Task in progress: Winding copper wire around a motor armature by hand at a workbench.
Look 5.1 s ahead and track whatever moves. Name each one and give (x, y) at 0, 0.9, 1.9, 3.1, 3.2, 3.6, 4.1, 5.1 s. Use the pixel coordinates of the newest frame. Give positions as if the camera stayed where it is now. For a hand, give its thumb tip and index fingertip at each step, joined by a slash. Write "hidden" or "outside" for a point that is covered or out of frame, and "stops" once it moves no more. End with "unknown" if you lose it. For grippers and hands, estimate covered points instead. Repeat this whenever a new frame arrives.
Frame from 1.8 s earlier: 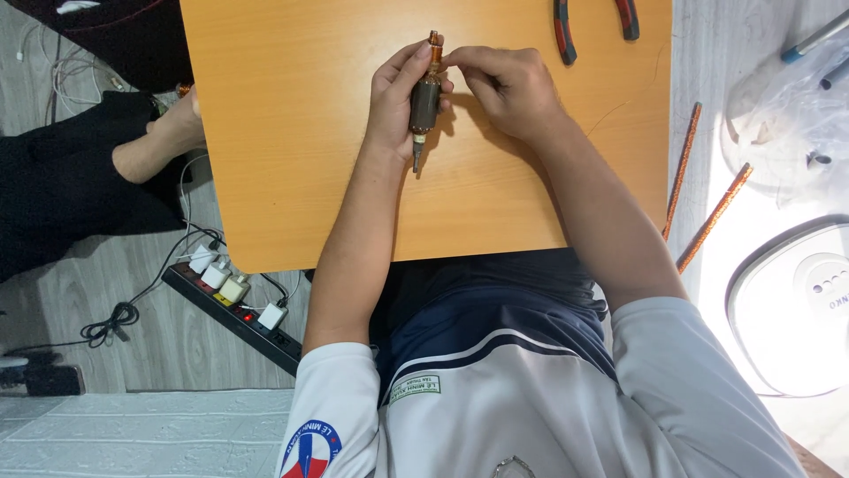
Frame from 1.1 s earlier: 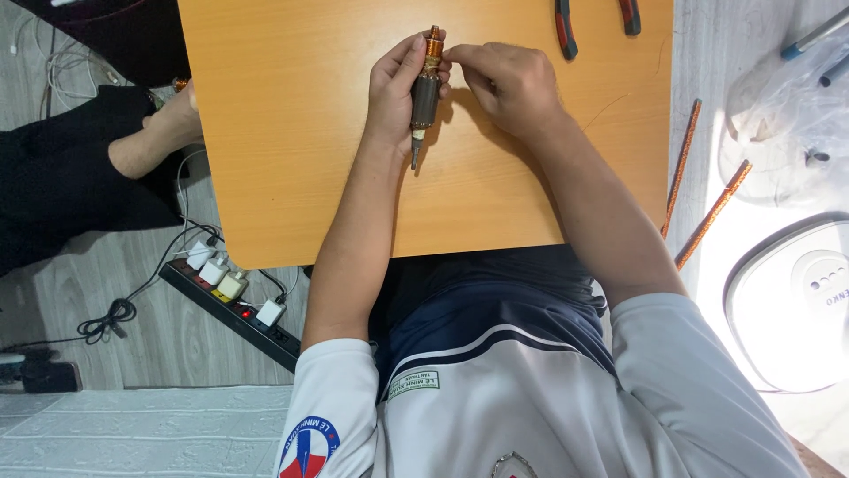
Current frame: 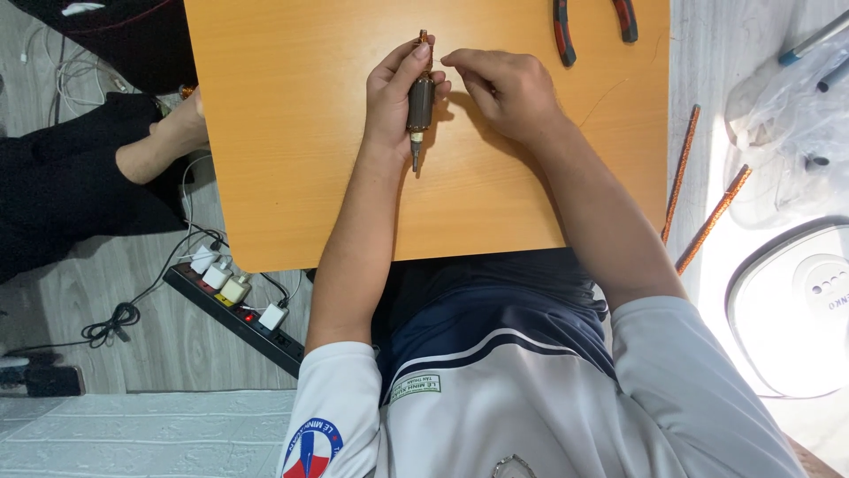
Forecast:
thin copper wire: (440, 64) (441, 61) (447, 59) (447, 60) (448, 62) (444, 64) (442, 66) (456, 53)
left hand: (428, 48)/(433, 43) (432, 49)/(434, 34) (410, 42)/(421, 19) (415, 46)/(443, 52) (416, 48)/(444, 58) (408, 45)/(440, 58) stops
right hand: (471, 71)/(448, 62) (470, 70)/(446, 63) (478, 64)/(454, 57) (472, 67)/(456, 61) (472, 67)/(455, 61) (474, 70)/(452, 63) (474, 72)/(447, 65) (485, 58)/(464, 50)

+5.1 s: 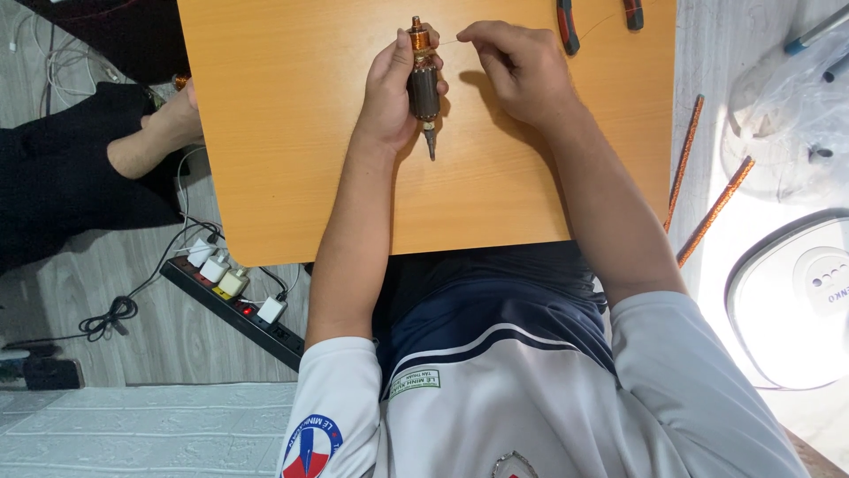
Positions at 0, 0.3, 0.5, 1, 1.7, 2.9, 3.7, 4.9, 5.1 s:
thin copper wire: (455, 40) (448, 46) (445, 52) (440, 57) (462, 36) (445, 52) (435, 62) stops
left hand: (403, 31)/(437, 43) (401, 33)/(435, 38) (398, 31)/(436, 36) (395, 31)/(434, 37) (402, 31)/(437, 38) (392, 24)/(419, 22) (388, 23)/(404, 5) (412, 32)/(434, 37) (405, 26)/(431, 41)
right hand: (485, 46)/(464, 37) (485, 52)/(457, 41) (481, 55)/(453, 48) (479, 67)/(446, 57) (506, 37)/(475, 29) (482, 59)/(455, 51) (471, 68)/(438, 63) stops

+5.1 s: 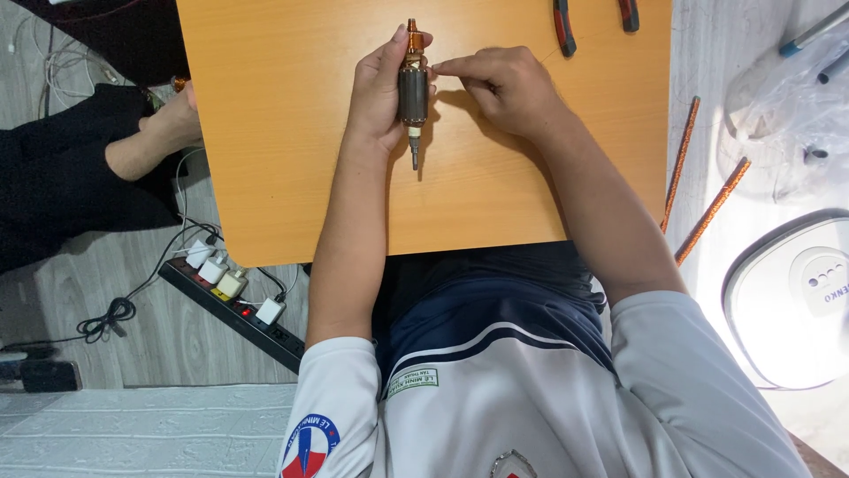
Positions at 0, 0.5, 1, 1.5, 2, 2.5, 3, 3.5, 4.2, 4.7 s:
thin copper wire: (432, 69) (445, 56) (448, 52) (453, 46) (450, 48) (448, 51) (448, 52) (443, 56) (448, 52) (452, 48)
left hand: (404, 28)/(430, 43) (403, 25)/(424, 39) (402, 24)/(415, 40) (401, 24)/(413, 44) (397, 28)/(408, 22) (409, 31)/(416, 50) (402, 26)/(430, 32) (418, 36)/(418, 55) (412, 30)/(435, 52) (437, 69)/(425, 64)
right hand: (469, 72)/(436, 70) (482, 59)/(454, 56) (484, 57)/(460, 50) (491, 52)/(465, 43) (488, 49)/(462, 46) (484, 51)/(459, 48) (485, 54)/(458, 48) (480, 57)/(453, 52) (485, 54)/(456, 50) (489, 52)/(460, 44)

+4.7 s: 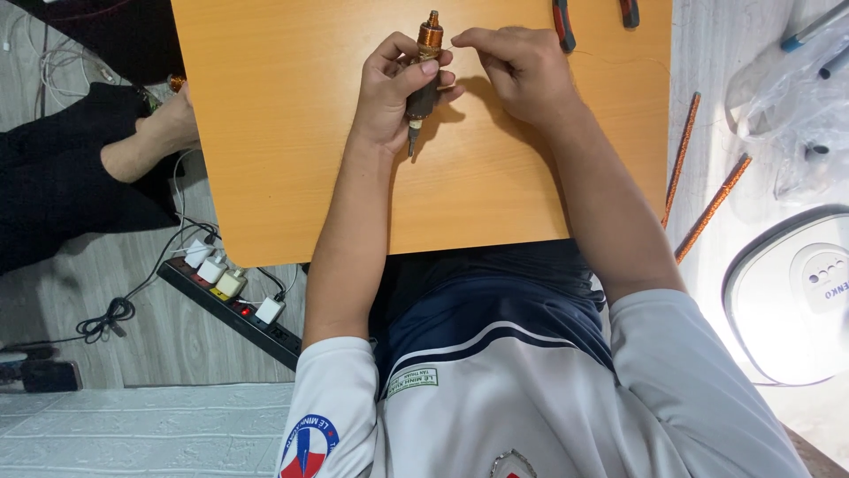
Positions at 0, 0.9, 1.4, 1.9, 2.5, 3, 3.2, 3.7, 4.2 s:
motor armature: (423, 89) (429, 77) (427, 71) (432, 69) (434, 66) (435, 66) (440, 65) (431, 64) (439, 66)
thin copper wire: (451, 44) (462, 33) (464, 35) (468, 35) (467, 28) (463, 32) (468, 29) (458, 35) (465, 31)
left hand: (436, 65)/(423, 61) (446, 59)/(433, 50) (454, 63)/(445, 51) (448, 57)/(453, 42) (431, 40)/(437, 51) (453, 55)/(452, 45) (447, 47)/(445, 52) (456, 57)/(439, 54) (452, 52)/(446, 46)
right hand: (488, 48)/(459, 40) (487, 37)/(468, 23) (476, 39)/(478, 36) (479, 38)/(486, 54) (477, 30)/(501, 64) (470, 33)/(497, 66) stops

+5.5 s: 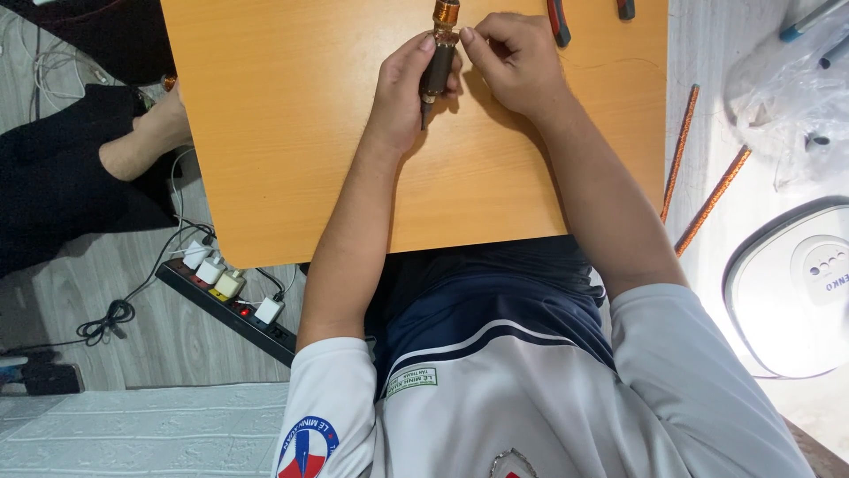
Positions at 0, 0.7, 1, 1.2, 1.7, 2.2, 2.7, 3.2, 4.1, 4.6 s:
left hand: (432, 39)/(460, 46) (455, 60)/(456, 42) (456, 61)/(423, 56) (447, 47)/(442, 45) (458, 62)/(448, 53) (450, 50)/(437, 54) (462, 60)/(446, 50) (451, 54)/(455, 52) (451, 57)/(448, 31) (434, 44)/(436, 41)

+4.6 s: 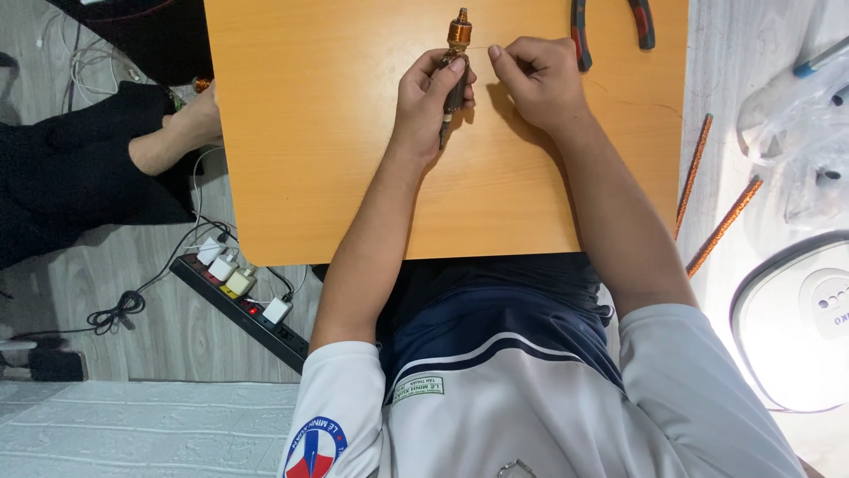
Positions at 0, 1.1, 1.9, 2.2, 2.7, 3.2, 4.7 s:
left hand: (462, 62)/(464, 60) (466, 71)/(459, 53) (469, 73)/(450, 59) (465, 68)/(457, 54) (446, 57)/(448, 60) (468, 73)/(464, 50) (478, 74)/(457, 62)
right hand: (493, 48)/(508, 79) (487, 53)/(503, 82) (487, 52)/(506, 81) (485, 53)/(507, 82) (486, 52)/(503, 80) (483, 53)/(504, 86) (503, 40)/(533, 81)

